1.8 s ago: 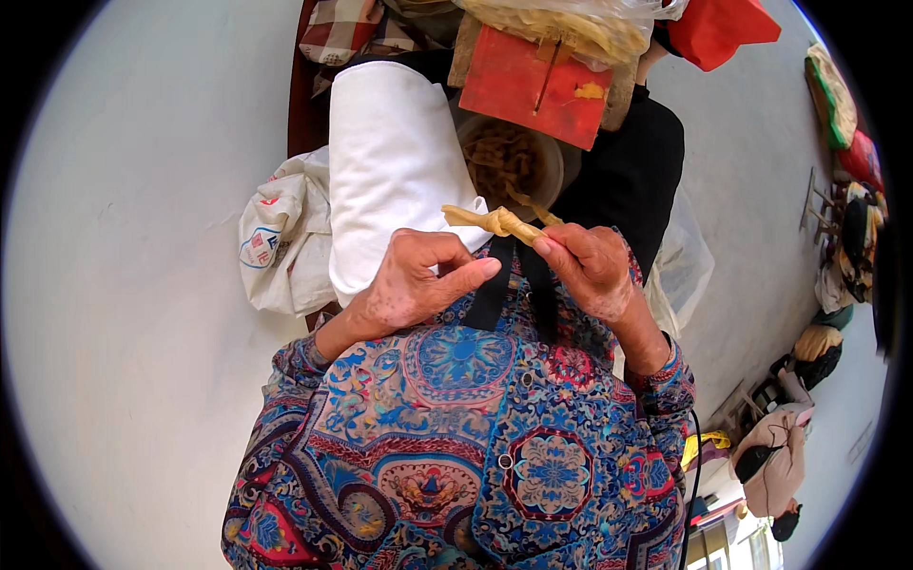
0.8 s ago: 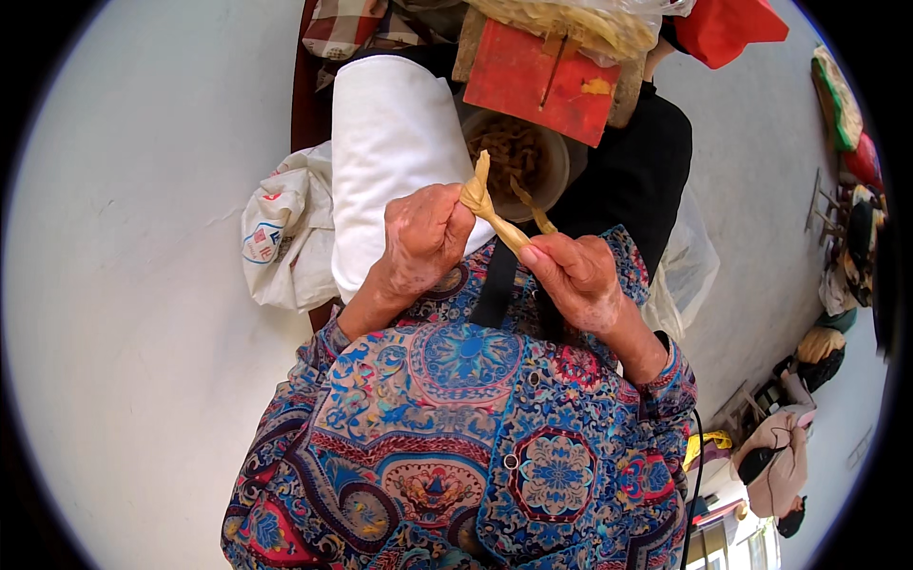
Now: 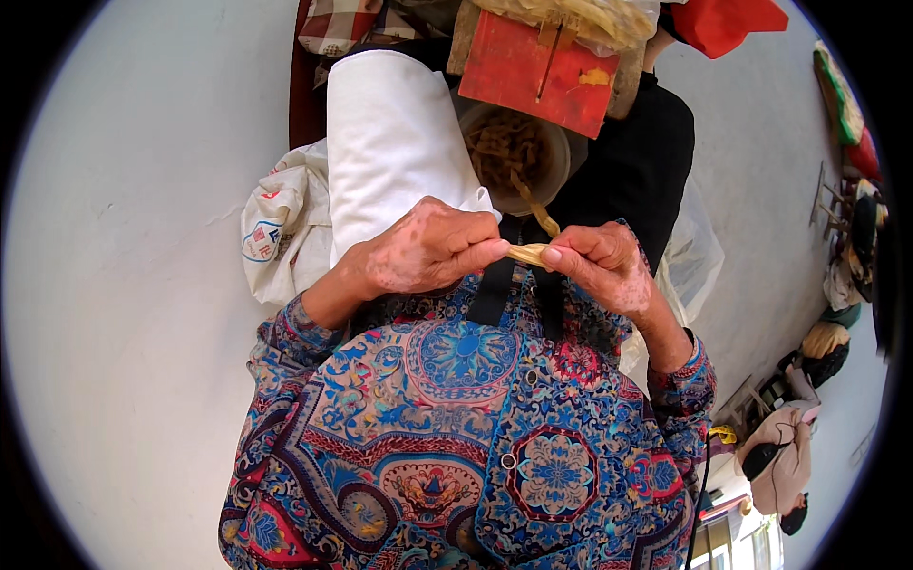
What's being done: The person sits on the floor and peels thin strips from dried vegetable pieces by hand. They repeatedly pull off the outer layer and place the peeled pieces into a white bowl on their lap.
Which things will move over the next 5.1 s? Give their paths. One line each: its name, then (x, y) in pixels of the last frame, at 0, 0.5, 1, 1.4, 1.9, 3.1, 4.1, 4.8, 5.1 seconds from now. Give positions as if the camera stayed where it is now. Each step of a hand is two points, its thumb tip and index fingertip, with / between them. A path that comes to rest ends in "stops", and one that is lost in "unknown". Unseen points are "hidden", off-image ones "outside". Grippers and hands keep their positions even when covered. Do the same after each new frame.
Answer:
long yellow dried strip: (528, 254) (531, 135) (560, 75) (575, 86) (537, 186) (476, 269) (432, 214) (506, 182) (492, 197)
left hand: (499, 253)/(482, 251) (490, 117)/(480, 130) (533, 60)/(521, 67) (520, 56)/(512, 65) (490, 153)/(499, 127) (458, 279)/(445, 270) (433, 239)/(446, 211) (476, 214)/(472, 193) (466, 181)/(465, 153)
right hand: (546, 254)/(548, 261) (566, 145)/(567, 158) (588, 87)/(587, 106) (588, 89)/(592, 107) (557, 194)/(560, 202) (480, 274)/(497, 270) (445, 253)/(450, 250) (514, 192)/(504, 219) (498, 209)/(496, 216)

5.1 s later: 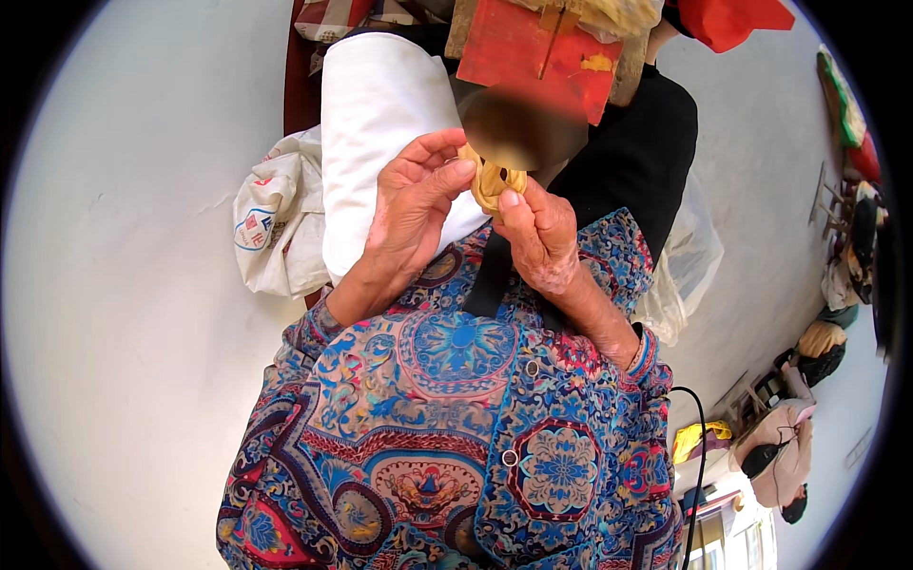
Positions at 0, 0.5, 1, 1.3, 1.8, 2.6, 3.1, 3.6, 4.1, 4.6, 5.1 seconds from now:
long yellow dried strip: (494, 182) (501, 185) (485, 190) (485, 197) (492, 188) (493, 231) (530, 224) (489, 165) (557, 78) (566, 69) (563, 140)
left hand: (467, 165)/(465, 137) (479, 190)/(494, 169) (465, 184)/(467, 156) (483, 210)/(489, 171) (484, 195)/(498, 209) (445, 234)/(441, 264) (509, 247)/(520, 222) (435, 162)/(434, 165) (523, 62)/(517, 61) (532, 47)/(525, 49) (493, 114)/(493, 98)
right hand: (500, 194)/(497, 202) (491, 207)/(491, 206) (493, 213)/(493, 216) (493, 219)/(496, 215) (504, 203)/(522, 209) (541, 232)/(550, 227) (543, 230)/(553, 234) (531, 182)/(547, 189) (588, 89)/(594, 101) (588, 79)/(598, 96) (581, 148)/(588, 162)

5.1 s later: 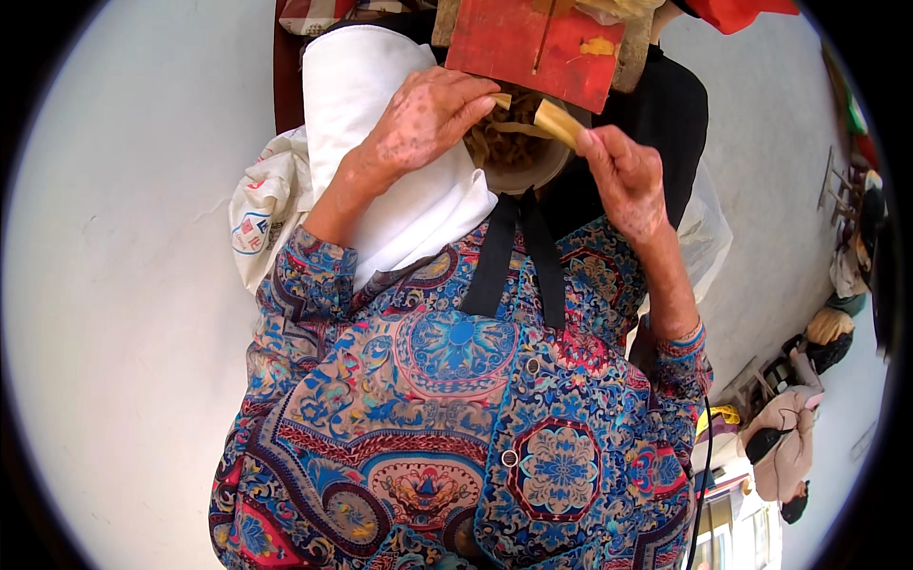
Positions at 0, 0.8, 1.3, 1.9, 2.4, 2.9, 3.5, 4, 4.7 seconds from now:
long yellow dried strip: (561, 125) (468, 224) (537, 162) (364, 246) (472, 188) (513, 157) (506, 174) (492, 177) (493, 194)
left hand: (486, 99)/(486, 82) (435, 223)/(438, 210) (463, 248)/(480, 215) (257, 240)/(286, 270) (448, 225)/(479, 196) (481, 204)/(492, 187) (482, 168)/(495, 157) (480, 181)/(479, 153) (483, 201)/(483, 185)
right hand: (580, 134)/(588, 148) (489, 239)/(508, 235) (480, 239)/(505, 237) (439, 264)/(464, 258) (474, 229)/(479, 234) (517, 179)/(498, 194) (502, 208)/(493, 196) (488, 209)/(489, 204) (501, 219)/(517, 223)

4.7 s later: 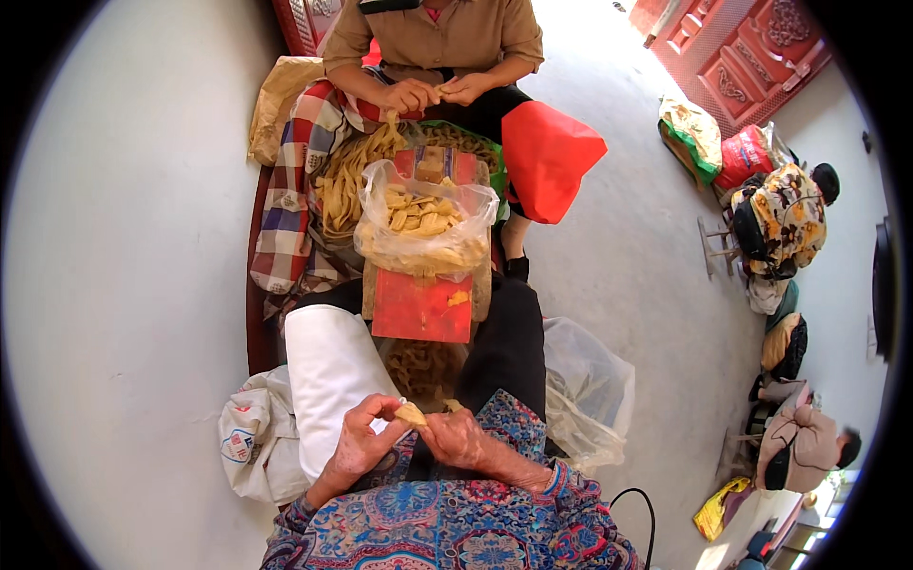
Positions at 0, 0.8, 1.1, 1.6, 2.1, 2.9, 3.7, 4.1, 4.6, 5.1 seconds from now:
long yellow dried strip: (411, 415) (415, 413) (412, 408) (437, 415) (416, 416) (431, 308) (446, 322) (422, 409) (396, 436) (403, 448)
left hand: (405, 420)/(404, 410) (395, 418)/(394, 421) (401, 425)/(403, 383) (425, 424)/(422, 415) (385, 422)/(387, 414) (410, 309)/(410, 311) (399, 335)/(392, 331) (409, 413)/(413, 389) (371, 441)/(373, 433) (394, 453)/(388, 444)
right hand: (420, 430)/(431, 430) (441, 420)/(446, 416) (442, 414)/(446, 413) (449, 418)/(456, 417) (447, 418)/(453, 417) (452, 313)/(460, 321) (456, 327)/(474, 338) (438, 414)/(446, 415) (416, 447)/(428, 443) (410, 445)/(427, 442)

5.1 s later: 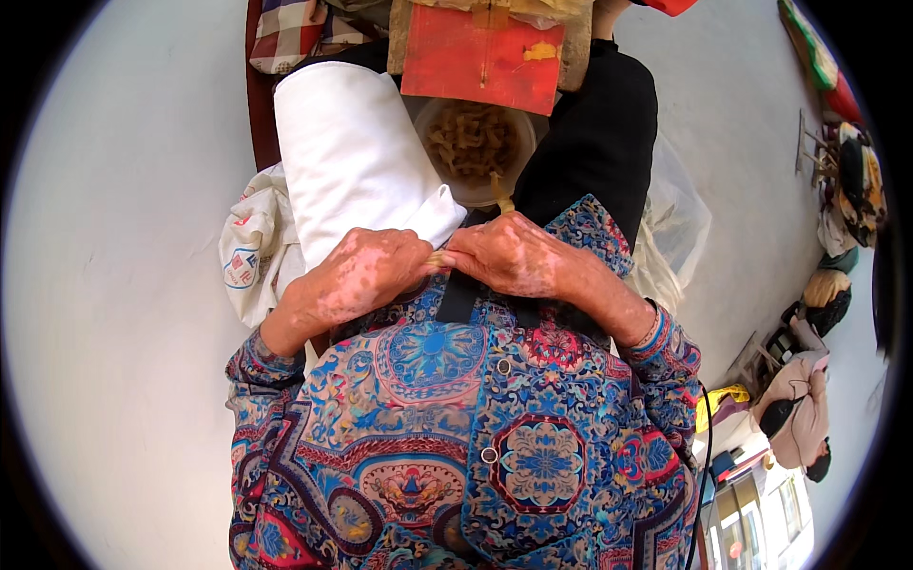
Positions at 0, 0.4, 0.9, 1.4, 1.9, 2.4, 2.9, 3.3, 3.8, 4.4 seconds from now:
long yellow dried strip: (439, 261) (368, 216) (435, 159) (455, 158) (462, 167) (463, 171) (453, 186) (447, 203) (465, 186) (465, 215)
left hand: (426, 267)/(419, 254) (312, 216)/(317, 233) (423, 192)/(436, 162) (448, 207)/(452, 190) (424, 170)/(426, 144) (449, 180)/(459, 161) (441, 186)/(435, 157) (430, 217)/(433, 173) (452, 195)/(455, 202) (419, 220)/(425, 232)
right hand: (450, 259)/(474, 254) (416, 224)/(426, 221) (443, 194)/(454, 198) (466, 184)/(468, 212) (475, 183)/(467, 199) (469, 194)/(469, 207) (464, 205)/(474, 214) (460, 223)/(473, 229) (481, 202)/(493, 206) (506, 226)/(512, 217)

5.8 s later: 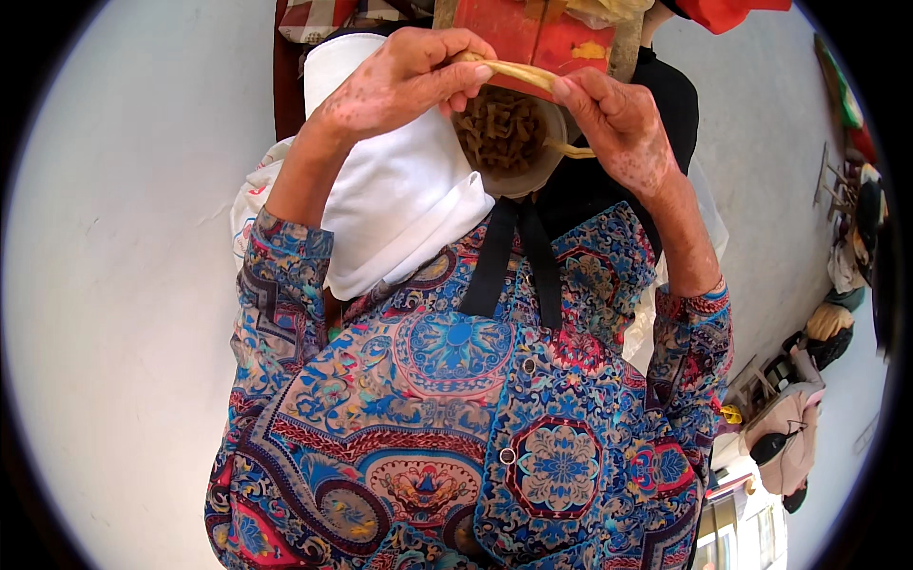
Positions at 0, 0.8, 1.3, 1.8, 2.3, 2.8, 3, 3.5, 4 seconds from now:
long yellow dried strip: (521, 73) (563, 71) (513, 195) (467, 237) (505, 187) (403, 189) (390, 121) (494, 146) (499, 152)
left hand: (489, 73)/(491, 71) (485, 49)/(477, 55) (476, 185)/(489, 151) (437, 232)/(444, 227) (450, 241)/(463, 221) (322, 176)/(329, 212) (380, 153)/(422, 148) (489, 189)/(506, 163) (459, 175)/(456, 143)
right hand: (559, 92)/(571, 95) (575, 73)/(588, 91) (526, 205)/(536, 208) (489, 251)/(506, 250) (472, 236)/(495, 234) (464, 211)/(481, 213) (458, 181)/(469, 184) (501, 170)/(498, 196) (517, 160)/(501, 182)

